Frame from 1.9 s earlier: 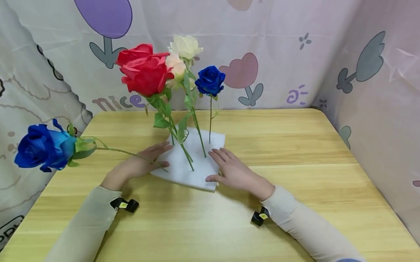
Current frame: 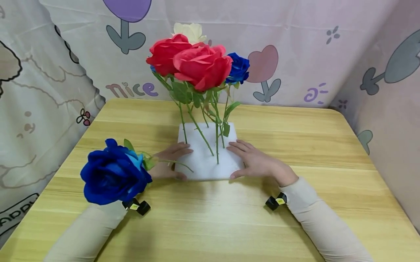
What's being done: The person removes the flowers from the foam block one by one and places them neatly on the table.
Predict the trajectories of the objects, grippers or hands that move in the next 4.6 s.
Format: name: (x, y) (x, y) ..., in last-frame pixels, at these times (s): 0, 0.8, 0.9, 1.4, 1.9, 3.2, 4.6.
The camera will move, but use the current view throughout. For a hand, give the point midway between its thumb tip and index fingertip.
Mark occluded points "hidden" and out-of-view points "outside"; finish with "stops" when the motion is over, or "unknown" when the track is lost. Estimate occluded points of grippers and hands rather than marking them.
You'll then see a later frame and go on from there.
peach rose: hidden hidden hidden hidden hidden (229, 80) (293, 62)
right hand: (224, 162) (218, 133) (217, 134) (214, 138) (214, 139) (221, 135) (262, 134)

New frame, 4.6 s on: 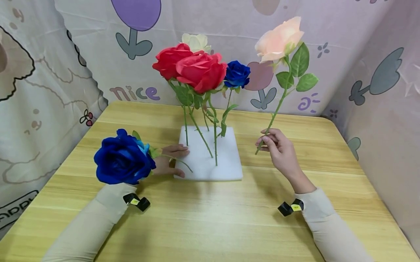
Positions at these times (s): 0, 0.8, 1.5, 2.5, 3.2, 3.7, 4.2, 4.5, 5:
peach rose: (287, 71) (274, 103) (258, 121) (243, 136) stops
right hand: (260, 136) (266, 150) (257, 159) (244, 167) (240, 163) (242, 162) stops

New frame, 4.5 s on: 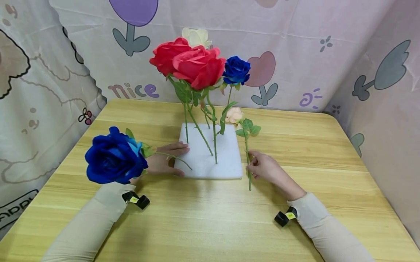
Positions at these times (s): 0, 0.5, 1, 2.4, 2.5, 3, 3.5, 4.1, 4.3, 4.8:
red rose: (205, 91) (205, 91) (205, 91) (205, 91) (205, 91) (205, 92) (212, 91) (228, 87) (230, 85) (238, 84)
right hand: (245, 160) (244, 158) (242, 154) (212, 150) (211, 151) (210, 156) (211, 157) (212, 156) stops

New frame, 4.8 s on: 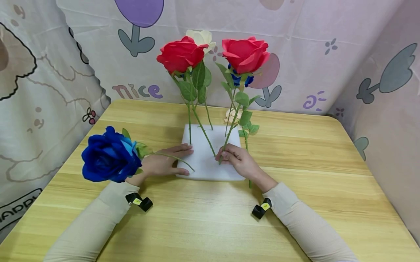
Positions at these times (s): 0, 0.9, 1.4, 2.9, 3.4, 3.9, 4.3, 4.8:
red rose: (241, 86) (265, 82) (264, 81) (257, 100) (280, 94) (283, 100) (271, 115) (262, 124)
right hand: (216, 155) (222, 150) (226, 153) (249, 172) (259, 170) (265, 170) (264, 173) (262, 176)

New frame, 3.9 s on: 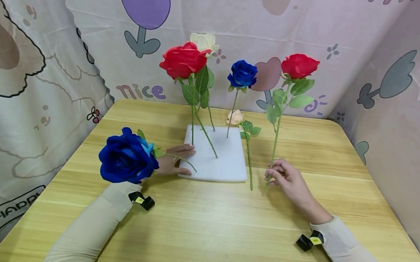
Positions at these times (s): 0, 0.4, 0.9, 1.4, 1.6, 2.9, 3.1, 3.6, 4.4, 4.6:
red rose: (285, 102) (273, 117) (264, 125) (255, 135) (254, 136) (253, 141) stops
right hand: (266, 171) (265, 173) (263, 177) (260, 183) (259, 184) (255, 182) (255, 182) (254, 177) (232, 169) (226, 169)

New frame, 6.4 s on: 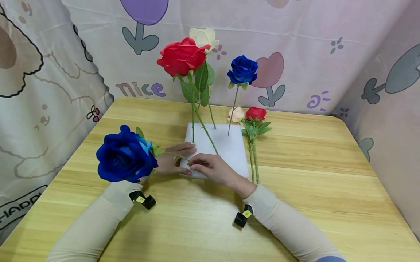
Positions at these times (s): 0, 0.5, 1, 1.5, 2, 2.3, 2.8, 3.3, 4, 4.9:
large blue rose: (138, 153) (139, 150) (154, 126) (163, 107) (169, 99) (173, 92) (188, 90) (200, 92) (208, 93) (249, 88)
right hand: (185, 167) (186, 168) (188, 164) (189, 162) (193, 163) (198, 163) (207, 164) (215, 165) (224, 167) (240, 165)

